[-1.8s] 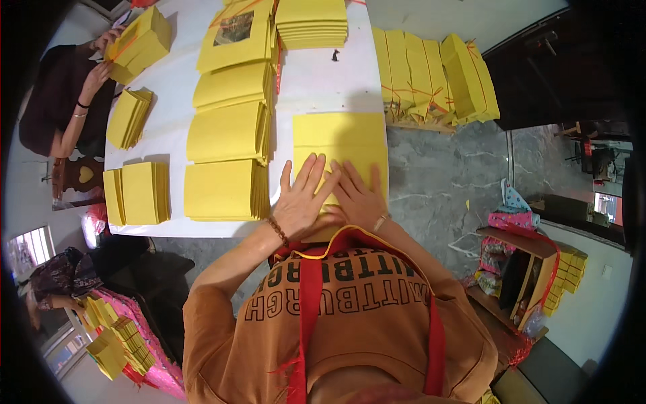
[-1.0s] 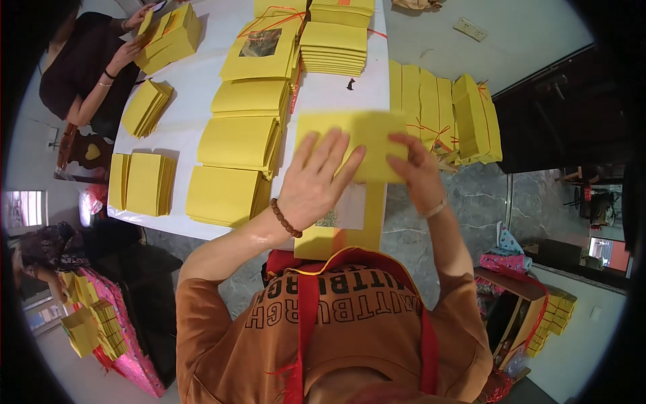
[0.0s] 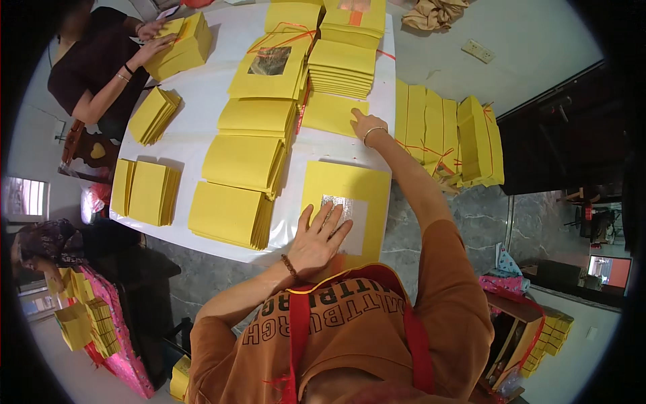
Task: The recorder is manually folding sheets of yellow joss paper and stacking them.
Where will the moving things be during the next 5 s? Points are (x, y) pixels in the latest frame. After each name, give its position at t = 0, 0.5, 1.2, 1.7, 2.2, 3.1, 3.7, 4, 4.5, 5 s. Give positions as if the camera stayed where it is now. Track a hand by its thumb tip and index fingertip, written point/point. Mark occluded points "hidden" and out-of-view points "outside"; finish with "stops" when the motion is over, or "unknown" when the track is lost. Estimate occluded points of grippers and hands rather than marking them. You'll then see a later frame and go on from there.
yellow joss paper sheaf: (346, 214) (346, 214) (346, 214) (346, 214) (341, 228) (340, 234) (341, 232) (341, 230) (343, 224) (343, 234)
left hand: (336, 243)/(348, 222) (332, 244)/(343, 226) (282, 156)/(287, 134) (304, 271)/(317, 257) (309, 266)/(312, 259) (318, 278)/(317, 237) (315, 277)/(323, 265) (316, 266)/(315, 262) (316, 256)/(315, 243) (304, 247)/(319, 242)
right hand: (351, 122)/(355, 115) (360, 177)/(356, 159) (355, 246)/(355, 235) (356, 241)/(354, 230) (371, 227)/(359, 227) (407, 247)/(401, 210) (406, 254)/(386, 216) (394, 255)/(365, 232) (362, 255)/(360, 243) (365, 258)/(365, 250)

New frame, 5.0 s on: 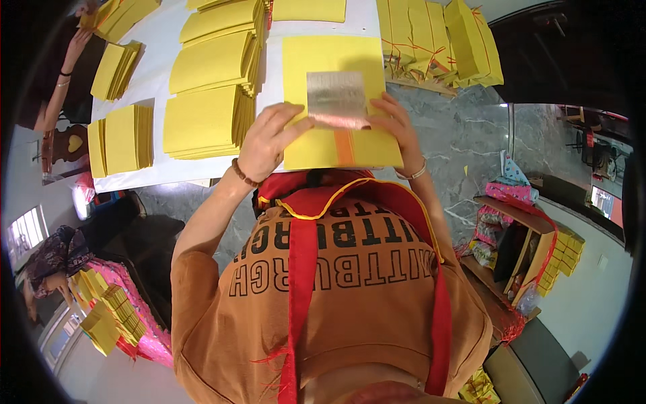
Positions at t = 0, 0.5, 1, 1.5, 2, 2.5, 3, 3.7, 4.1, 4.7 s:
yellow joss paper sheaf: (337, 103) (342, 114) (335, 106) (336, 101) (337, 100) (333, 101) (336, 103) outside (307, 2) (307, 11)
left hand: (294, 132)/(311, 120) (297, 129)/(295, 127) (295, 111)/(288, 116) (308, 106)/(296, 78) (342, 133)/(340, 98) (322, 136)/(320, 97) (325, 142)/(333, 105) (336, 125)/(339, 90) (336, 128)/(335, 100) (335, 125)/(337, 97)
right hand: (369, 136)/(368, 124) (367, 149)/(362, 130) (366, 120)/(372, 101) (364, 119)/(372, 99) (351, 115)/(361, 83) (315, 134)/(323, 100) (362, 122)/(368, 92) (360, 3)/outside (329, 9)/(332, 2) outside

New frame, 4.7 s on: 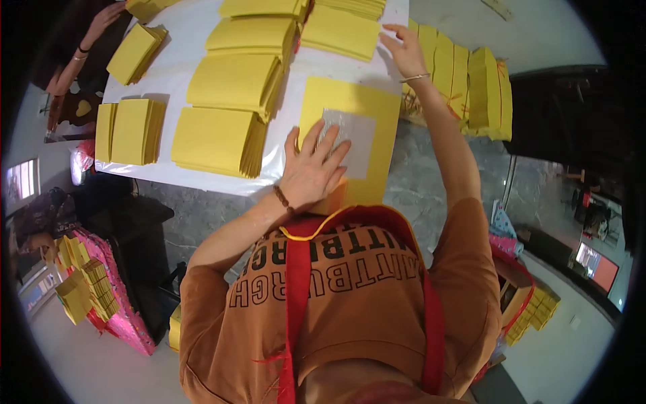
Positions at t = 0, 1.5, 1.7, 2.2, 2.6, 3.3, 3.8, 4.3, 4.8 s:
yellow joss paper sheaf: (347, 140) (344, 141) (344, 140) (345, 138) (345, 141) (342, 153) stops
left hand: (339, 169)/(347, 143) (303, 173)/(305, 177) (304, 176)/(304, 178) (304, 170)/(306, 173) (304, 178)/(317, 154) (303, 162)/(301, 159) (305, 155)/(300, 154) (353, 176)/(359, 147) (335, 170)/(351, 149)
right hand: (381, 36)/(383, 26) (366, 183)/(374, 156) (362, 185)/(372, 155) (376, 194)/(382, 151) (375, 173)/(373, 162) (375, 174)/(373, 166) (373, 164)/(382, 144) (372, 163)/(382, 145) (320, 175)/(327, 137)

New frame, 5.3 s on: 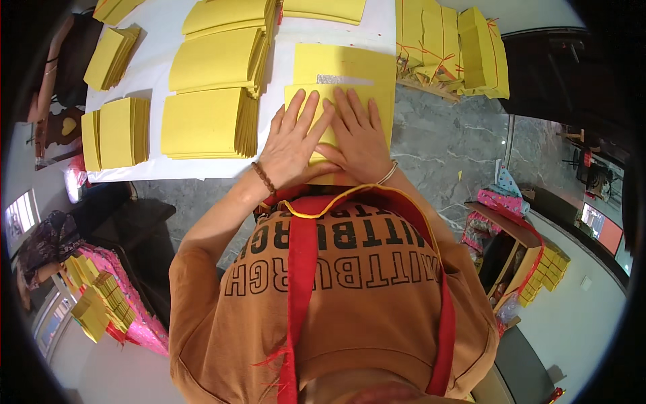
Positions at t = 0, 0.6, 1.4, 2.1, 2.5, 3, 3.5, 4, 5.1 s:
yellow joss paper sheaf: (337, 121) (348, 138) outside outside (329, 7) stops
left hand: (334, 162)/(330, 111) (328, 135)/(344, 105) (337, 150)/(341, 125) (336, 151)/(342, 125) (333, 143)/(339, 118) (317, 184)/(329, 160) (321, 167)/(321, 162) (317, 157)/(315, 157) (297, 143)/(316, 127)
right hand: (320, 144)/(331, 103) (408, 115)/(406, 94) (348, 6)/outside outside (372, 115)/(368, 102) (364, 131)/(363, 123) (388, 122)/(365, 122) (393, 123)/(365, 121) (370, 141)/(365, 133)

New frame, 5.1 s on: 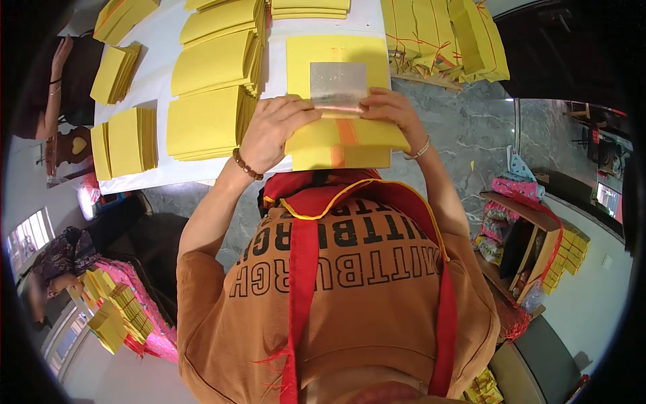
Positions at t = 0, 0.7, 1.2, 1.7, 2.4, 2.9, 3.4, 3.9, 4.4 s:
yellow joss paper sheaf: (339, 96) (346, 103) (339, 102) (339, 101) (338, 107) (338, 104) (355, 92) (321, 4) outside
left hand: (299, 131)/(315, 113) (309, 109)/(300, 106) (304, 100)/(293, 104) (348, 125)/(348, 87) (337, 136)/(337, 92) (330, 137)/(334, 95) (337, 112)/(349, 85) (262, 41)/(266, 17) (275, 9)/outside
right hand: (371, 125)/(365, 117) (373, 111)/(377, 94) (369, 110)/(373, 95) (368, 110)/(373, 95) (332, 134)/(329, 98) (335, 130)/(333, 99) (406, 83)/(400, 69) outside outside

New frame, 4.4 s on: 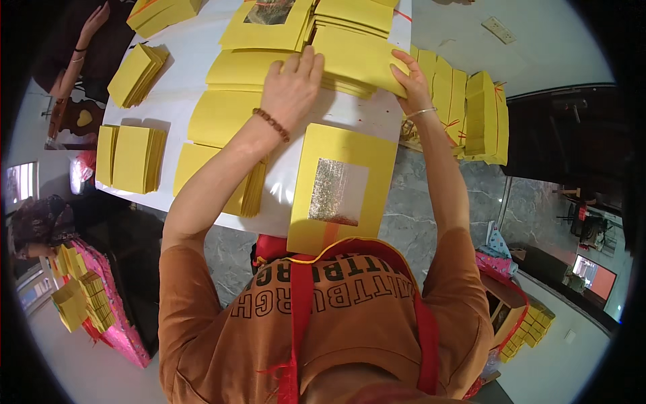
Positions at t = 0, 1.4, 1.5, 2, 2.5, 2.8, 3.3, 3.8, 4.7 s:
yellow joss paper sheaf: (356, 60) (344, 64) (342, 62) (340, 100) stops
yellow joss paper sheaf: (340, 190) (340, 190) (340, 190) (340, 190) (340, 185) (339, 184) (340, 182) (340, 180) (336, 210)
left hand: (307, 80)/(317, 57) (320, 99)/(328, 77) (322, 106)/(329, 85) (310, 202)/(317, 188) (303, 237)/(312, 222) (302, 244)/(314, 228) (306, 230)/(306, 227) (306, 219)/(303, 218) (297, 237)/(307, 231)
right hand: (389, 67)/(389, 53) (341, 83)/(339, 68) (341, 82)/(339, 67) (365, 95)/(358, 74) (384, 212)/(386, 195) (366, 231)/(366, 215) (398, 232)/(366, 214) (400, 230)/(369, 211) (364, 246)/(363, 236)

